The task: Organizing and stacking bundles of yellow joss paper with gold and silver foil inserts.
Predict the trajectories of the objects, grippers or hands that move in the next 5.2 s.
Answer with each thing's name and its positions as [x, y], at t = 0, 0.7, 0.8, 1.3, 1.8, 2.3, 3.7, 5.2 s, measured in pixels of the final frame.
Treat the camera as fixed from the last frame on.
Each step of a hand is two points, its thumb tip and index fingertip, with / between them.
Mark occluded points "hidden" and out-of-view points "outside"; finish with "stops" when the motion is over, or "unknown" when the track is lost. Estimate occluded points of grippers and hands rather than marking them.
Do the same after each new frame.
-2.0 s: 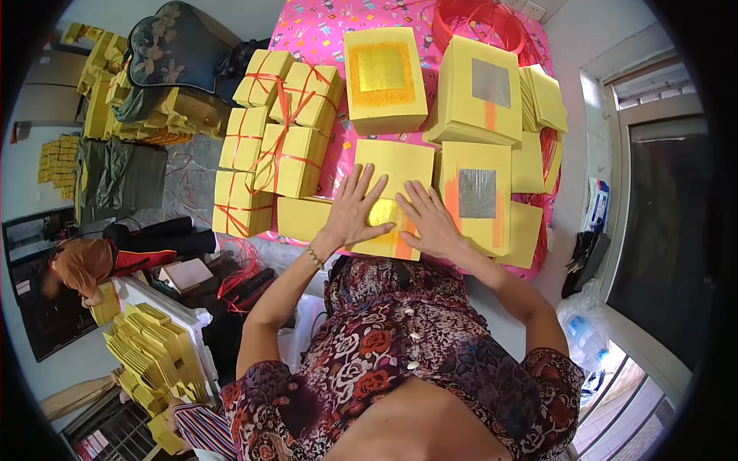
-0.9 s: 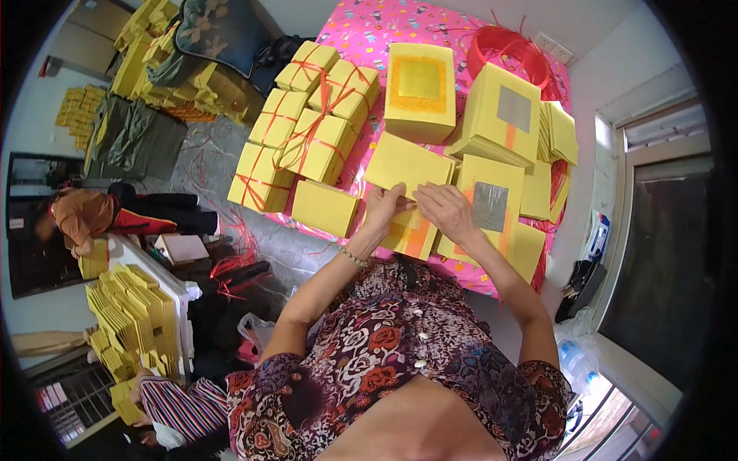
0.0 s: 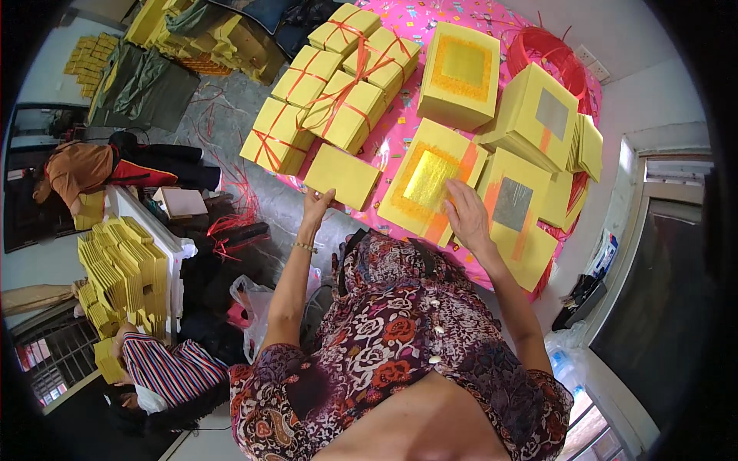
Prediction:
yellow joss paper with gold foil: [430, 180] [430, 180] [430, 180] [444, 182] [444, 183] [445, 184] [450, 152] [456, 153]
left hand: [333, 189]/[329, 182] [334, 188]/[308, 183] [325, 185]/[297, 176] [407, 239]/[411, 219] [405, 232]/[410, 217] [409, 230]/[410, 219] unknown
right hand: [448, 202]/[450, 181] [437, 228]/[439, 206] [430, 241]/[436, 214] [429, 246]/[434, 239] [434, 232]/[437, 231] [433, 231]/[437, 230] [463, 135]/[460, 128] [441, 136]/[442, 127]

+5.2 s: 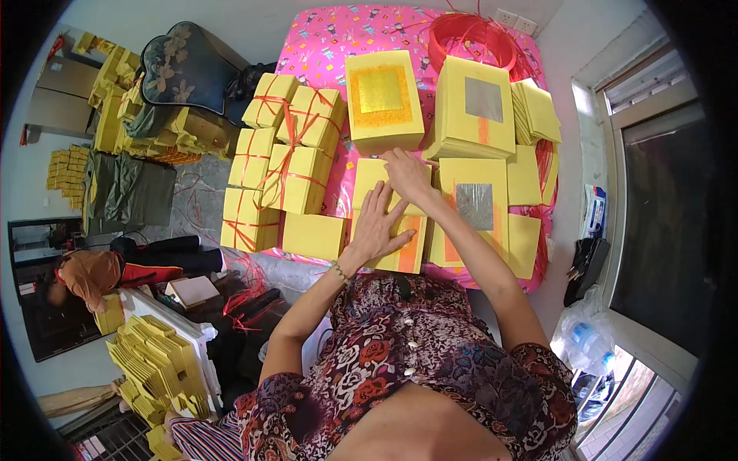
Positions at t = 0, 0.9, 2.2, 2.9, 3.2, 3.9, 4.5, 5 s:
yellow joss paper with gold foil: [391, 187] [392, 186] [394, 187] [388, 181] [346, 207] [317, 234] stops
left hand: [413, 232]/[406, 196] [402, 244]/[397, 204] [383, 242]/[379, 203] [388, 197]/[393, 201] [342, 227]/[342, 227] [315, 249]/[311, 245] [316, 246]/[305, 240] [319, 245]/[305, 240]
right hand: [386, 167]/[385, 158] [387, 170]/[387, 153] [400, 245]/[395, 205] [404, 213]/[400, 199] [394, 231]/[387, 211] [407, 233]/[398, 217] stops

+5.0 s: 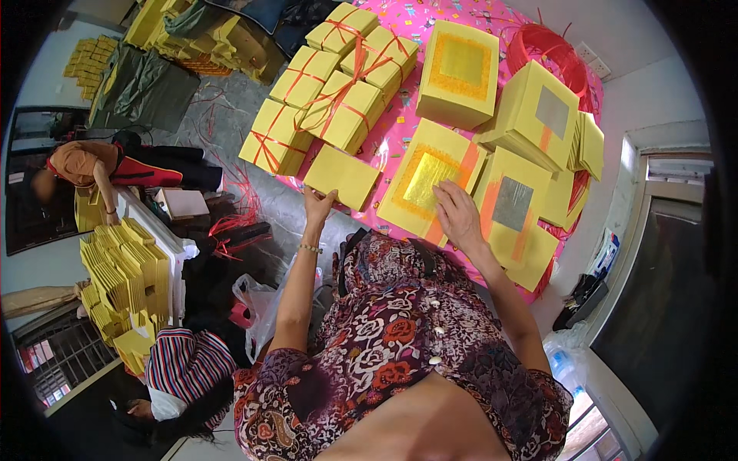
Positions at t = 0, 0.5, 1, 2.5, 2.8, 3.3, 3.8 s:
yellow joss paper with gold foil: [430, 181] [430, 181] [449, 188] [459, 184] [471, 177] [467, 149] [465, 147]
left hand: [336, 190]/[322, 181] [328, 192]/[294, 184] [407, 238]/[412, 219] [411, 226]/[407, 217] [415, 225]/[416, 211] [443, 206]/[454, 171] [445, 204]/[453, 167]
right hand: [440, 207]/[438, 188] [421, 246]/[426, 216] [429, 238]/[435, 235] [431, 230]/[437, 223] [434, 225]/[439, 215] [462, 151]/[468, 142] [440, 138]/[444, 130]

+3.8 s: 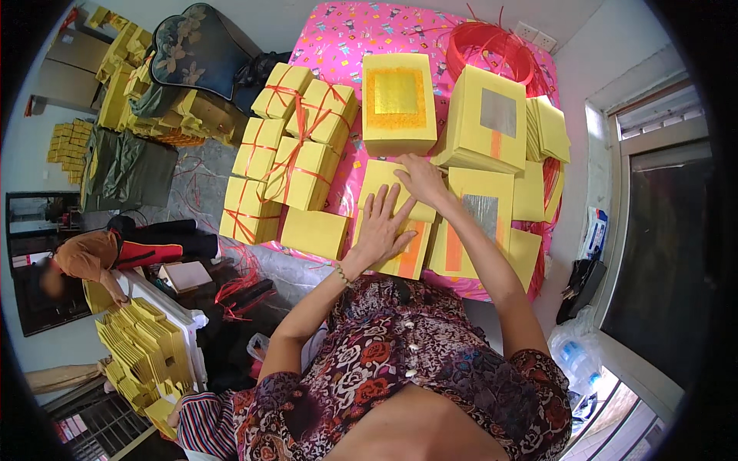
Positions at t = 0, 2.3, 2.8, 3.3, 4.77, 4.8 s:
left hand: [415, 234]/[414, 198] [407, 250]/[409, 210] [407, 252]/[403, 212] [405, 254]/[402, 212] unknown
right hand: [396, 172]/[399, 163] [395, 174]/[395, 161] [395, 176]/[395, 160] [408, 250]/[406, 212] [426, 217]/[434, 225] [426, 217]/[433, 225]

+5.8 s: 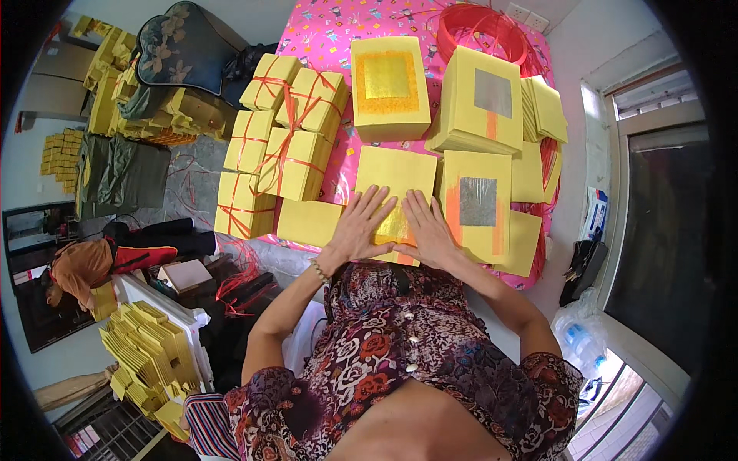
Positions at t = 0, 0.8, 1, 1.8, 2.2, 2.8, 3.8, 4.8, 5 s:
yellow joss paper with gold foil: [397, 175] [395, 174] [395, 174] [318, 222] [312, 222] [315, 218] [309, 222] stops
left hand: [396, 245]/[397, 199] [376, 226]/[370, 196] [384, 220]/[377, 205] [310, 240]/[314, 237] [306, 237]/[308, 233] [309, 229]/[305, 228] [325, 235]/[309, 224] [380, 252]/[379, 245] [381, 251]/[378, 245]
right hand: [396, 247]/[407, 199] [407, 218]/[409, 190] [412, 208]/[411, 186] [412, 213]/[408, 193] [414, 217]/[410, 202] [415, 215]/[412, 202] [412, 261]/[413, 243] [412, 248]/[418, 247] [411, 249]/[419, 247]

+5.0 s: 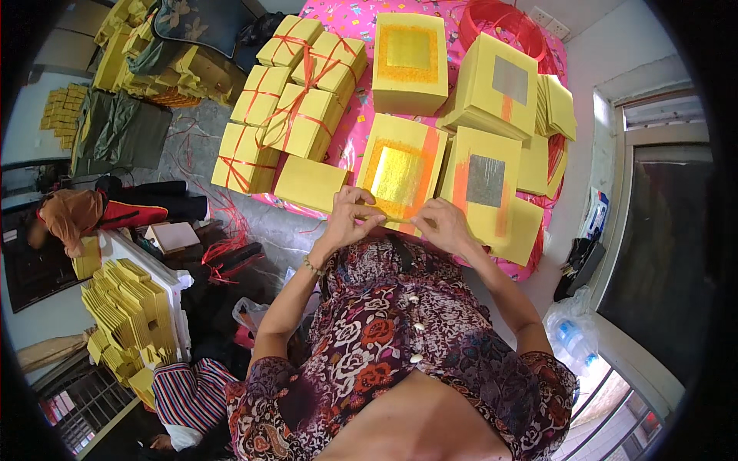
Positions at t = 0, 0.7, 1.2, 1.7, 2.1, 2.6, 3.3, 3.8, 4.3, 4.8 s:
yellow joss paper with gold foil: [399, 174] [402, 157] [407, 135] [412, 130] [414, 130] stops
left hand: [382, 221]/[380, 215] [384, 215]/[388, 191] [418, 191]/[419, 152] [419, 190]/[410, 151] [413, 196]/[409, 156] [412, 201]/[411, 164] [412, 200]/[409, 163] [412, 202]/[410, 162] [411, 208]/[411, 159] [398, 210]/[396, 152]
right hand: [414, 222]/[421, 222] [414, 193]/[420, 189] [424, 134]/[430, 126] [404, 131]/[408, 125] [403, 133]/[407, 125] [403, 135]/[405, 128] [401, 135]/[404, 125] [403, 138]/[405, 118] [413, 201]/[417, 162] [402, 209]/[410, 166]

